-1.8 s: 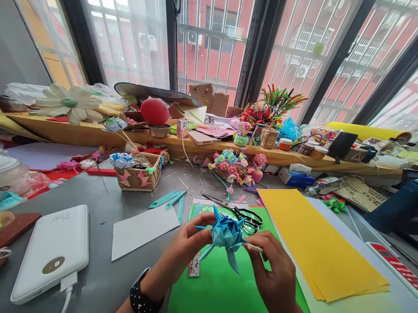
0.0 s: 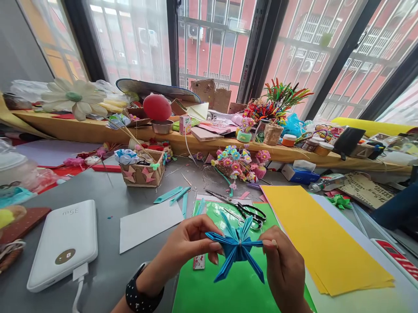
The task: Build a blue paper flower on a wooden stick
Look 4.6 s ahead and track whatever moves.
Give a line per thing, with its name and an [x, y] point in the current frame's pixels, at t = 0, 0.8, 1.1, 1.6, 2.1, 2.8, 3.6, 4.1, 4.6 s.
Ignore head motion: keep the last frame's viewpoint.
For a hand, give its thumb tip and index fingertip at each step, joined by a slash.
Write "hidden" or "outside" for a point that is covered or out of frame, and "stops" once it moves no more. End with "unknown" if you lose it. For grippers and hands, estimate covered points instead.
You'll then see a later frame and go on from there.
blue paper flower: [238, 245] [233, 235] [231, 234] [237, 226] [235, 240] [234, 245] [233, 238] [232, 239] [237, 238]
wooden stick: [273, 243] [270, 242] [274, 256] [274, 253] [261, 252] [263, 260] [275, 256] [280, 255] [265, 260]
left hand: [222, 245]/[217, 238] [213, 224]/[215, 229] [213, 219]/[215, 225] [226, 255]/[218, 212] [231, 248]/[237, 236] [231, 244]/[237, 238] [224, 234]/[227, 226] [219, 228]/[223, 221] [222, 241]/[232, 228]
right hand: [265, 238]/[259, 251] [261, 241]/[251, 239] [255, 241]/[251, 234] [255, 239]/[252, 238] [243, 246]/[240, 242] [246, 248]/[238, 236] [254, 242]/[255, 224] [259, 246]/[254, 229] [251, 244]/[244, 231]

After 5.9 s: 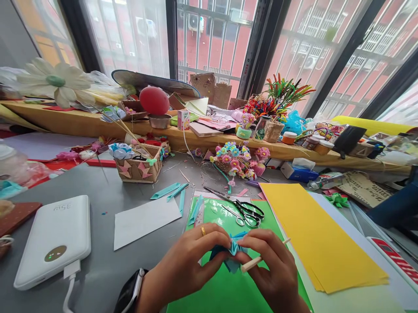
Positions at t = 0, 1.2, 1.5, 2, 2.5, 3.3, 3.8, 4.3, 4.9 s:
blue paper flower: [233, 250] [231, 297] [231, 292] [229, 286] [226, 278] [228, 267] [229, 266] [227, 263] [226, 262]
wooden stick: [265, 256] [250, 261] [248, 257] [247, 256] [251, 254] [251, 246] stops
left hand: [223, 253]/[231, 255] [231, 274]/[227, 268] [230, 269]/[225, 264] [227, 261]/[226, 262] [224, 256]/[221, 261] [223, 252]/[225, 251] [224, 249]/[224, 248] [222, 247]/[222, 249] [220, 244]/[225, 245]
right hand: [241, 250]/[239, 247] [230, 272]/[237, 270] [231, 265]/[236, 266] [229, 260]/[234, 262] [230, 256]/[236, 262] [233, 244]/[232, 250] [235, 243]/[234, 249] [238, 250]/[232, 249] [235, 246]/[229, 245]

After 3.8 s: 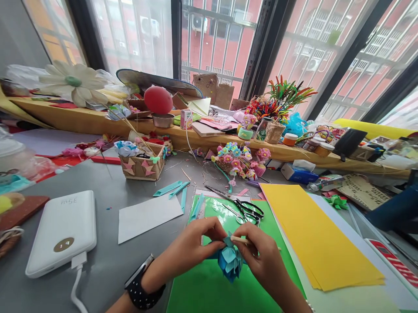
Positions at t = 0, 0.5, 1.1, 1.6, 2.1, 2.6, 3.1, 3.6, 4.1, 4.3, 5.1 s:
blue paper flower: [229, 261] [228, 258] [227, 257] [228, 258] [228, 260] [227, 260] [227, 257] [229, 260] [229, 274] [228, 275] [226, 266]
wooden stick: [251, 243] [251, 246] [250, 243] [252, 241] [256, 243] [255, 243] [256, 243] [259, 242] [256, 254] [255, 254] [259, 251]
left hand: [225, 245]/[224, 244] [223, 243]/[223, 245] [221, 241]/[226, 242] [221, 239]/[224, 243] [221, 242]/[225, 244] [220, 241]/[225, 244] [219, 241]/[223, 244] [219, 241]/[221, 247] [224, 237]/[226, 250] [232, 250]/[230, 246] [234, 242]/[228, 242]
right hand: [236, 240]/[234, 245] [238, 246]/[232, 245] [235, 243]/[230, 242] [235, 241]/[231, 240] [234, 241]/[233, 247] [234, 242]/[231, 249] [238, 241]/[233, 248] [235, 242]/[233, 248] [237, 252]/[233, 258] [237, 252]/[233, 258] [240, 249]/[235, 246]

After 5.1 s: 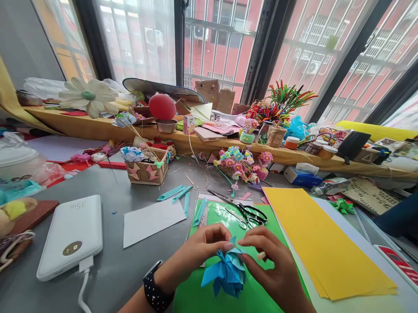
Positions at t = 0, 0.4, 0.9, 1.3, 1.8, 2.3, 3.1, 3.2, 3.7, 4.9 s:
blue paper flower: [229, 270] [226, 262] [227, 262] [236, 237] [232, 241] [230, 241] [231, 238] [231, 239] [225, 266] [225, 258]
wooden stick: [263, 256] [266, 262] [258, 254] [264, 242] [261, 243] [260, 246] [261, 248] [263, 249] [264, 274] [261, 269]
left hand: [237, 246]/[231, 246] [236, 240]/[228, 241] [238, 240]/[229, 243] [241, 262]/[237, 220] [237, 262]/[235, 231] [233, 259]/[235, 230] [238, 257]/[232, 227] [236, 253]/[233, 227] [234, 249]/[227, 248] [234, 232]/[231, 241]
right hand: [243, 253]/[238, 250] [244, 252]/[237, 253] [241, 249]/[235, 247] [252, 235]/[248, 232] [247, 240]/[237, 233] [246, 240]/[237, 234] [248, 239]/[239, 233] [248, 238]/[240, 233] [240, 258]/[235, 260] [243, 251]/[236, 250]

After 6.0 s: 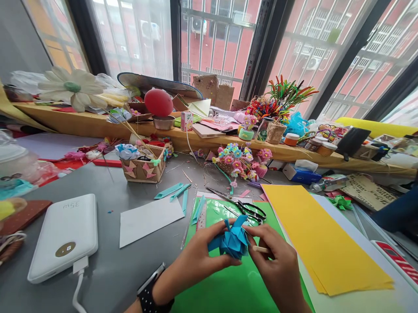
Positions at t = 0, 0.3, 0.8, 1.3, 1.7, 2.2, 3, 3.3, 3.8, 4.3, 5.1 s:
blue paper flower: [234, 240] [228, 229] [229, 235] [240, 223] [236, 223] [236, 224] [229, 231] [229, 233] [231, 230] [242, 230] [225, 250]
wooden stick: [264, 250] [267, 246] [268, 252] [274, 251] [266, 255] [263, 250] [258, 258] [257, 257] [259, 254] [267, 255] [263, 256]
left hand: [242, 266]/[239, 222] [231, 246]/[227, 217] [227, 228]/[228, 219] [213, 218]/[230, 223] [240, 249]/[236, 253] [241, 247]/[231, 239] [237, 255]/[229, 220] [239, 255]/[230, 224] [238, 254]/[231, 215] [234, 248]/[234, 238] [227, 228]/[225, 236]
right hand: [250, 239]/[242, 231] [252, 238]/[244, 227] [245, 246]/[246, 241] [249, 242]/[252, 247] [246, 242]/[246, 250] [249, 238]/[246, 247] [243, 245]/[241, 254] [244, 245]/[242, 255] [247, 241]/[244, 251] [251, 238]/[249, 246] [245, 247]/[233, 237]

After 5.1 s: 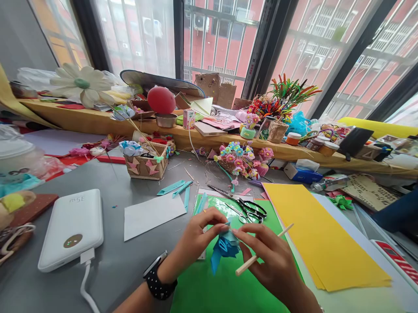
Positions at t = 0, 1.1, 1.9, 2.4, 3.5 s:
blue paper flower: [226, 244] [226, 251] [236, 231] [231, 232] [228, 234]
wooden stick: [264, 250] [265, 261] [263, 243] [263, 242] [257, 246]
left hand: [229, 224]/[226, 231] [230, 232]/[226, 233] [239, 253]/[237, 213] [236, 239]/[238, 220] [224, 217]/[237, 244]
right hand: [245, 242]/[234, 232] [241, 247]/[235, 241] [253, 233]/[248, 230] [250, 240]/[240, 225] [248, 241]/[234, 223]

